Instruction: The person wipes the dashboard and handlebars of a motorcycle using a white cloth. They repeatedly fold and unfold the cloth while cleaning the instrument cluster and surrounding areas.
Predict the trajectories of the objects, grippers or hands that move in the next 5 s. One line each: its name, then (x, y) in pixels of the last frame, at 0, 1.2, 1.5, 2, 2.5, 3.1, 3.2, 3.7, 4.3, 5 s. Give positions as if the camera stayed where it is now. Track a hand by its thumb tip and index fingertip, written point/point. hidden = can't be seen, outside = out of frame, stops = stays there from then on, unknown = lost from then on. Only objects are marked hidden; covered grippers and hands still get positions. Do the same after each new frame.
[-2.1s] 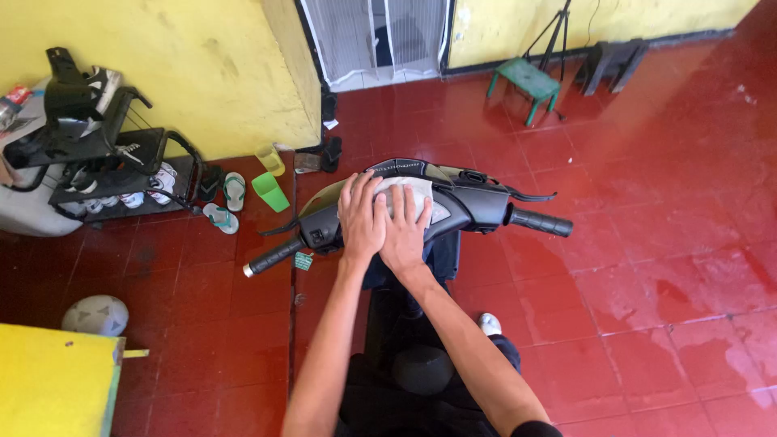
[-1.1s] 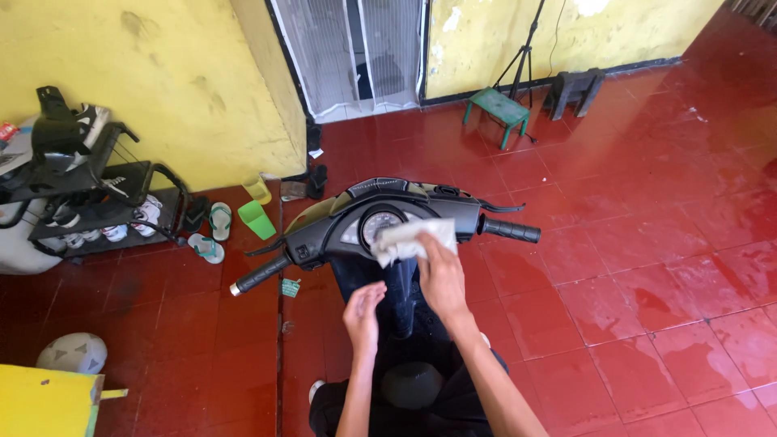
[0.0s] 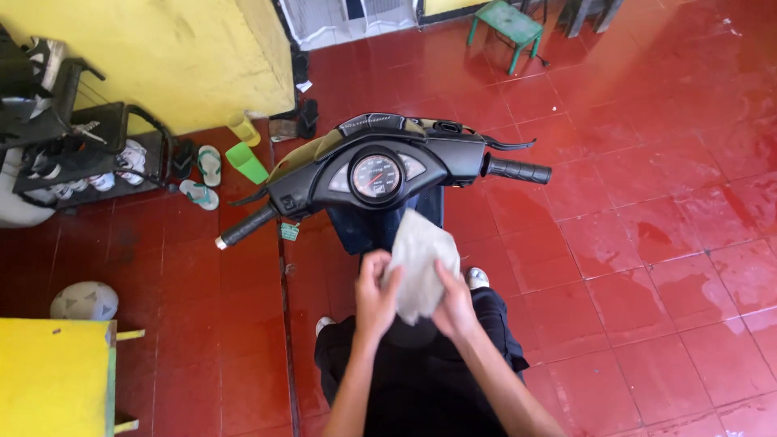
white cloth: (421, 265) (426, 277) (382, 156) (351, 210) (405, 280) (404, 275) (415, 267) (459, 167) (361, 297) (244, 173)
left hand: (404, 268)/(392, 258) (328, 185)/(297, 159) (326, 191)/(303, 159) (311, 202)/(315, 172) (403, 283)/(406, 279) (401, 265)/(395, 248) (408, 264)/(396, 247) (386, 261)/(388, 248) (354, 300)/(356, 287) (282, 168)/(265, 168)
right hand: (436, 259)/(428, 253) (440, 268)/(442, 250) (374, 175)/(366, 153) (341, 239)/(326, 210) (414, 271)/(407, 273) (406, 267)/(410, 261) (421, 254)/(422, 253) (435, 175)/(433, 143) (365, 279)/(357, 274) (399, 227)/(400, 209)

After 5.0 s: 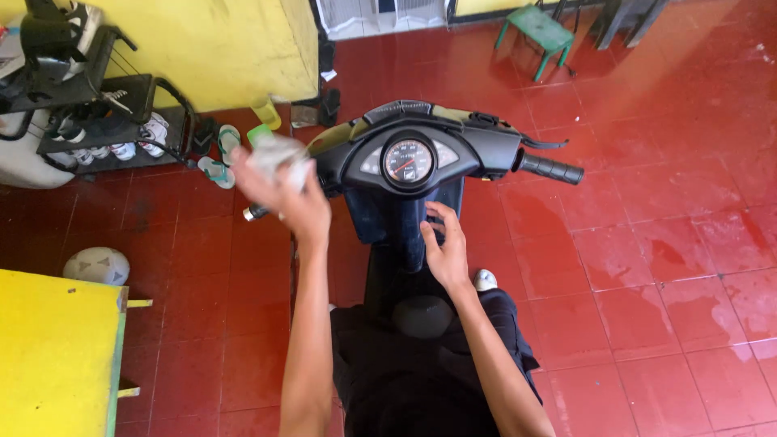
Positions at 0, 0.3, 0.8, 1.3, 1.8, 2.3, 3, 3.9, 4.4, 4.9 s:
white cloth: (278, 164) (325, 177) (434, 255) (426, 272) (491, 163) (409, 215) (487, 142) (381, 281) (393, 287) (394, 295)
left hand: (314, 162)/(299, 160) (349, 192)/(347, 178) (423, 257)/(427, 252) (426, 237)/(427, 247) (390, 202)/(375, 182) (394, 216)/(376, 187) (349, 272)/(342, 246) (368, 305)/(354, 295) (357, 313)/(362, 296) (395, 314)/(371, 280)
right hand: (422, 228)/(425, 210) (408, 256)/(404, 241) (413, 268)/(433, 250) (431, 258)/(427, 252) (469, 183)/(512, 146) (405, 232)/(424, 202) (489, 149)/(500, 115) (393, 282)/(388, 265) (370, 300)/(358, 282) (402, 288)/(409, 253)

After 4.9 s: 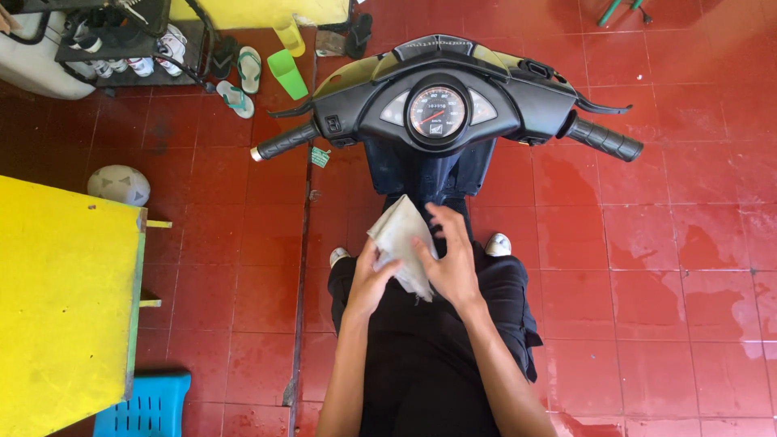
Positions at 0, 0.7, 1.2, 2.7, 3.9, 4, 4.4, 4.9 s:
white cloth: (404, 244) (405, 236) (413, 229) (441, 210) (446, 216) (459, 213) (461, 243) (459, 209)
left hand: (403, 263)/(383, 224) (387, 241)/(383, 220) (401, 248)/(397, 219) (395, 194)/(411, 197) (445, 201)/(446, 182) (446, 198)/(453, 158) (428, 221)/(438, 192) (473, 226)/(477, 198)
right hand: (414, 239)/(427, 204) (406, 259)/(397, 242) (417, 243)/(407, 235) (521, 202)/(505, 189) (470, 188)/(458, 177) (479, 191)/(473, 166) (479, 198)/(469, 177) (494, 216)/(463, 204)

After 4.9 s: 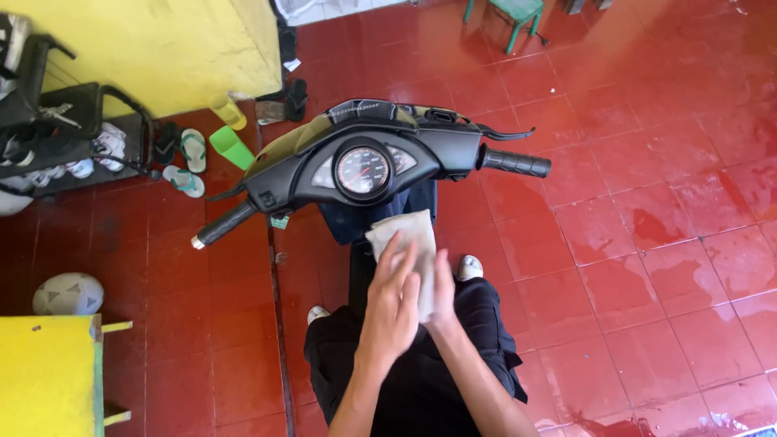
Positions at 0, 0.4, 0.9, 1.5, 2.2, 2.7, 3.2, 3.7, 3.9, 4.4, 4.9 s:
white cloth: (408, 255) (482, 191) (421, 168) (494, 164) (345, 140) (348, 207) (412, 152) (379, 159) (405, 168) (472, 179) (405, 157)
left hand: (415, 272)/(417, 244) (326, 204)/(322, 185) (321, 160)/(297, 135) (316, 161)/(293, 135) (305, 170)/(284, 142) stops
right hand: (445, 252)/(415, 246) (461, 204)/(480, 184) (390, 179)/(414, 150) (489, 166)/(495, 158) (324, 161)/(312, 130) (348, 229)/(337, 199) (390, 164)/(421, 134) (382, 173)/(361, 144) (416, 187)/(400, 156) (475, 181)/(501, 170) (404, 164)/(385, 146)

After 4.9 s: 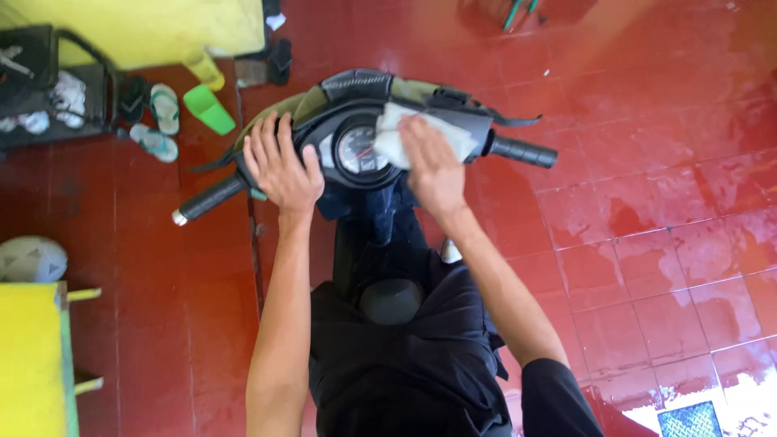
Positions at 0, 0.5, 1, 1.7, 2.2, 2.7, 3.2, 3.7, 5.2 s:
white cloth: (421, 137) (452, 142) (439, 160) (357, 235) (367, 232) (379, 246) (394, 229) (340, 257) (322, 153)
left hand: (311, 147)/(289, 113) (313, 148)/(290, 115) (310, 144)/(287, 111) (305, 143)/(282, 111) (391, 268)/(352, 221) (366, 262)/(343, 220) (351, 256)/(331, 237) (327, 261)/(324, 245) (339, 158)/(337, 124)
right hand: (420, 145)/(400, 123) (457, 155)/(443, 126) (425, 196)/(449, 154) (360, 230)/(359, 219) (381, 246)/(360, 211) (392, 236)/(391, 230) (401, 233)/(389, 237) (373, 256)/(368, 234) (454, 220)/(443, 205)

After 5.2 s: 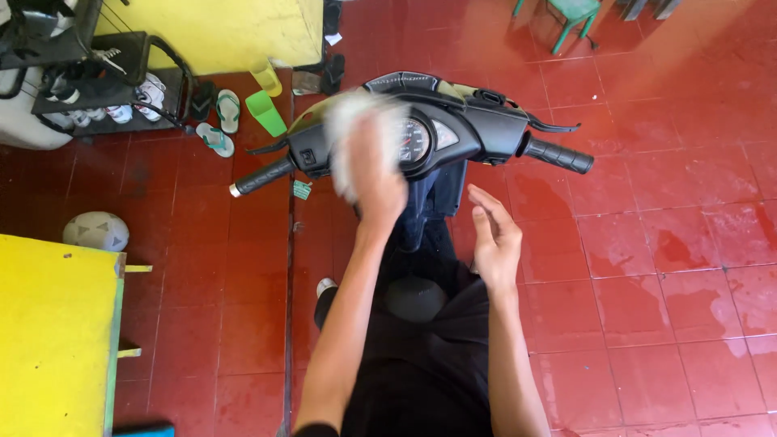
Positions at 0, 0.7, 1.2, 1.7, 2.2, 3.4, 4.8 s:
white cloth: (364, 140) (375, 141) (365, 258) (268, 163) (308, 186) (399, 243) (415, 237)
left hand: (378, 147)/(379, 114) (366, 183)/(385, 139) (349, 261)/(346, 228) (296, 193)/(259, 154) (323, 208)/(309, 168) (391, 264)/(386, 227) (380, 161)/(352, 132)
right hand: (478, 208)/(468, 192) (474, 232)/(451, 216) (447, 239)/(424, 227) (409, 222)/(398, 200) (399, 223)/(389, 200) (438, 231)/(400, 235) (428, 225)/(427, 223)

